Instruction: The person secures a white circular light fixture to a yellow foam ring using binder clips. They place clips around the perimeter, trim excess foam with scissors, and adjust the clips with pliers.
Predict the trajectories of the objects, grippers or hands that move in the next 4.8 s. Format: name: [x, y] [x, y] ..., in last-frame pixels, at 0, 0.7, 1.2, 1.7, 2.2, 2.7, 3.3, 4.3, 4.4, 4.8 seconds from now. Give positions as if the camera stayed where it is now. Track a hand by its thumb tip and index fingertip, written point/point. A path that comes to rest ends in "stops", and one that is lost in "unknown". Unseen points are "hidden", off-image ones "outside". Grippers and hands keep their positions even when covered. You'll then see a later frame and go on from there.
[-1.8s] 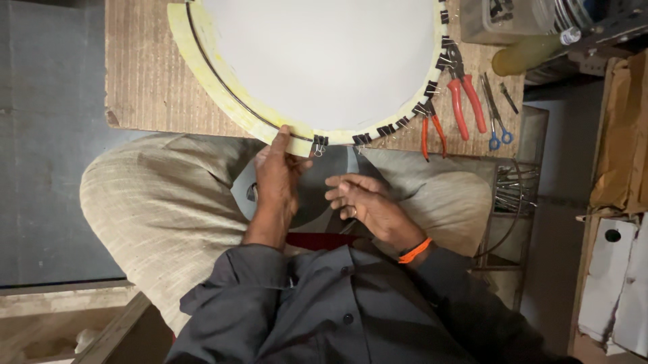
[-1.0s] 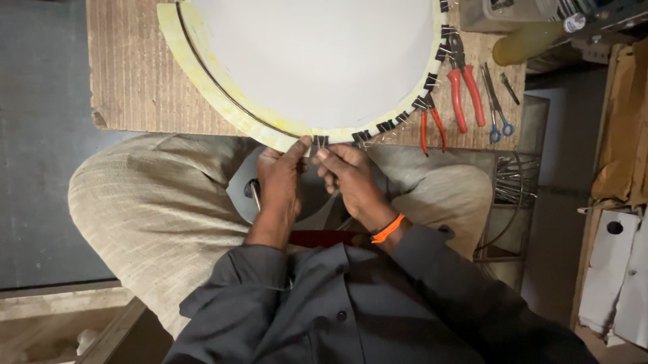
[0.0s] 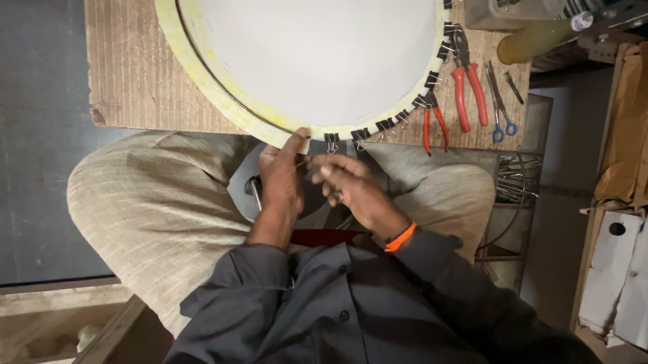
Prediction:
white round fixture panel with yellow rim: [309, 20] outside outside outside [298, 12] [289, 8] [293, 6] [287, 2] stops
left hand: [301, 130]/[295, 140] [233, 117]/[266, 107] [196, 67]/[255, 51] [170, 82]/[253, 66] [201, 129]/[250, 100] [219, 142]/[249, 117] [270, 143]/[280, 132] [292, 137]/[293, 150] [292, 137]/[293, 148] [283, 143]/[295, 144]
right hand: [327, 169]/[315, 165] [417, 153]/[408, 145] [442, 82]/[428, 74] [428, 82]/[425, 70] [427, 86]/[440, 68] [326, 165]/[332, 151] [313, 150]/[317, 145] [314, 114]/[319, 113] [313, 116]/[319, 114] [332, 150]/[333, 141]

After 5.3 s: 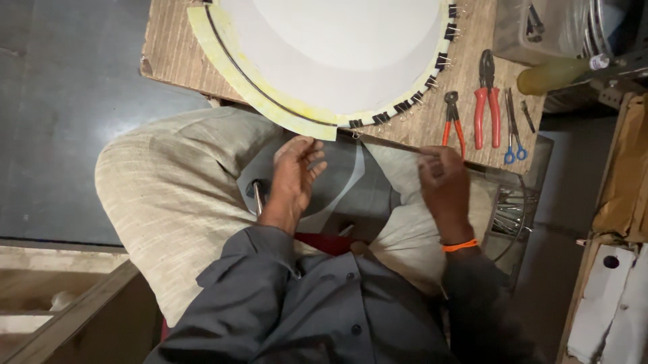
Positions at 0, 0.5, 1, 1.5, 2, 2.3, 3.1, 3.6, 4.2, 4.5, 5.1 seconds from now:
white round fixture panel with yellow rim: [329, 18] [329, 18] [329, 18] [331, 42] [330, 56] [329, 65] [330, 69] [331, 71] [327, 67] stops
blue-handled scissors: [512, 130] [512, 130] [516, 126] [452, 187] [352, 184] [339, 188] [345, 198] [337, 171] [333, 161] stops
left hand: [305, 139]/[311, 140] [314, 146]/[320, 146] [310, 144]/[316, 146] [303, 138]/[310, 142] [312, 143]/[314, 150] [310, 144]/[311, 152] [311, 145]/[313, 152] [314, 147]/[315, 154] [319, 149]/[322, 155] stops
right hand: [420, 163]/[423, 152] [435, 148]/[444, 153] [515, 148]/[524, 138] [464, 175]/[451, 173] [355, 214]/[335, 196] [356, 213]/[332, 208] [359, 229]/[335, 218] [348, 196]/[328, 187] [327, 197]/[324, 169] [325, 196]/[324, 166] [324, 197]/[325, 161]

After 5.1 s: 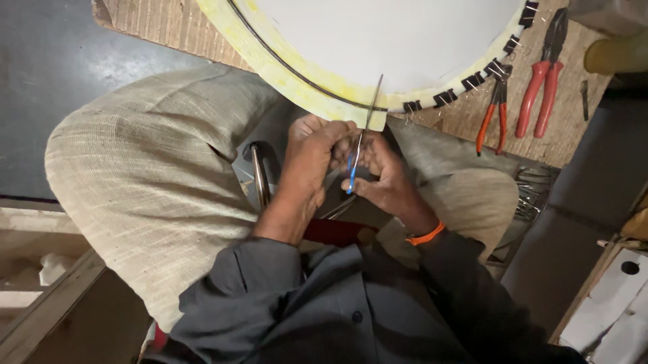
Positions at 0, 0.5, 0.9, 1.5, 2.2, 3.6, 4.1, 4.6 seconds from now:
white round fixture panel with yellow rim: [373, 5] [375, 2] outside [371, 6] [370, 6] [374, 3] outside outside
blue-handled scissors: [361, 142] [357, 173] [358, 174] [357, 174] [352, 178] [558, 90] stops
left hand: [348, 123]/[350, 135] [354, 123]/[360, 135] [353, 125]/[358, 135] [353, 126]/[355, 137] [348, 125]/[350, 133] [327, 118]/[333, 121] [327, 115]/[322, 129] [326, 111]/[326, 120]
right hand: [346, 185]/[350, 138] [346, 212]/[343, 184] [343, 216]/[340, 189] [347, 218]/[339, 193] [345, 222]/[340, 199] [427, 148]/[440, 145] [353, 122]/[359, 116] [360, 105]/[366, 104]

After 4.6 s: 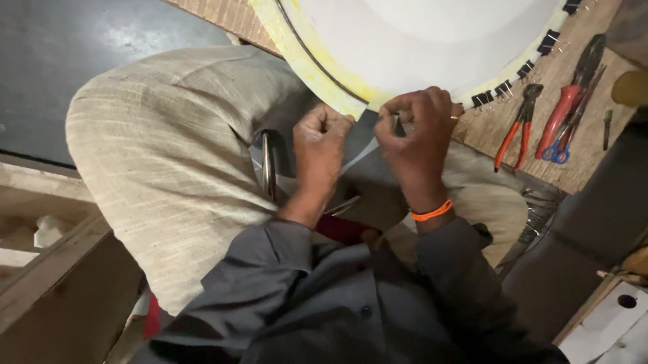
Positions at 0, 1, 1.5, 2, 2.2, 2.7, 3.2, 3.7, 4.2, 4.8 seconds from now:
white round fixture panel with yellow rim: [415, 5] [414, 6] outside outside outside outside outside outside outside outside
left hand: [350, 116]/[349, 125] [369, 124]/[383, 105] [357, 145]/[363, 131] [361, 120]/[369, 108] [358, 99]/[362, 98] [348, 97]/[352, 98] [357, 115]/[349, 96] [349, 99]/[336, 93] [377, 114]/[366, 97] [359, 121]/[364, 117]
right hand: [385, 115]/[393, 114] [393, 130]/[396, 127] [395, 125]/[395, 118] [391, 137]/[390, 134] [386, 134]/[388, 136] [382, 105]/[389, 102] [374, 101]/[414, 64] [380, 161]/[376, 154] [386, 115]/[385, 116] [405, 121]/[399, 121]

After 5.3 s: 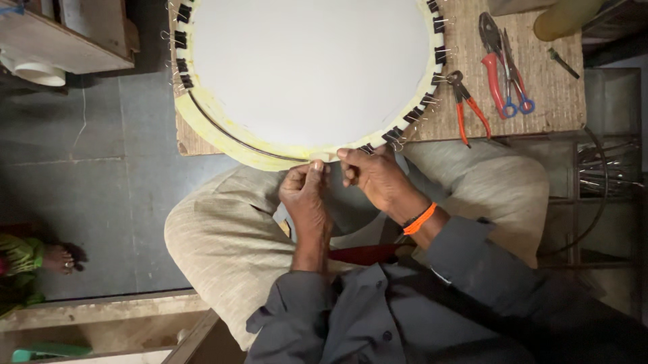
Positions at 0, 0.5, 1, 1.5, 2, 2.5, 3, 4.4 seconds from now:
white round fixture panel with yellow rim: [311, 51] [311, 50] [310, 45] [316, 41] [321, 36] [312, 41] [319, 40] [331, 33]
left hand: [315, 162]/[318, 167] [315, 150]/[317, 162] [322, 149]/[327, 168] [339, 147]/[346, 162] [329, 157]/[331, 155] [322, 151]/[328, 156] [320, 145]/[323, 158] [341, 150]/[341, 153]
right hand: [343, 153]/[346, 158] [344, 158]/[342, 158] [342, 157]/[343, 164] [351, 148]/[348, 154] [358, 145]/[356, 151] [356, 143]/[355, 153] [352, 146]/[352, 150] [366, 138]/[363, 151]

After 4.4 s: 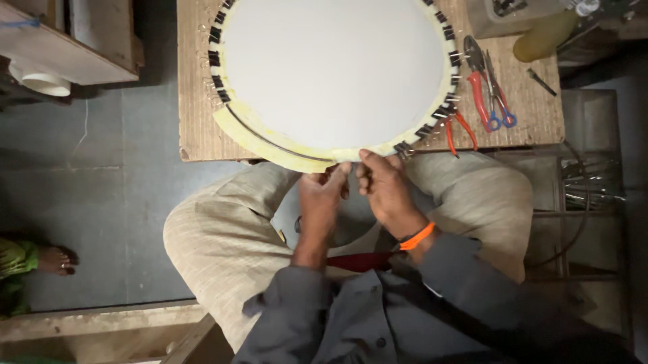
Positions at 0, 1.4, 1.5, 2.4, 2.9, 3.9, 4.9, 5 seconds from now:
white round fixture panel with yellow rim: [334, 59] [324, 65] [325, 66] [338, 68] [323, 67] [347, 69] [352, 74] [354, 65]
left hand: [342, 163]/[341, 166] [328, 160]/[333, 170] [328, 160]/[332, 173] [330, 171]/[334, 171] [337, 169]/[340, 169] [326, 158]/[325, 171] [333, 162]/[328, 175] [338, 161]/[335, 176]
right hand: [365, 153]/[363, 165] [344, 166]/[342, 170] [345, 165]/[342, 170] [391, 157]/[392, 170] [393, 155]/[390, 164] [380, 161]/[375, 174] [354, 175]/[346, 161] [357, 170]/[351, 161]

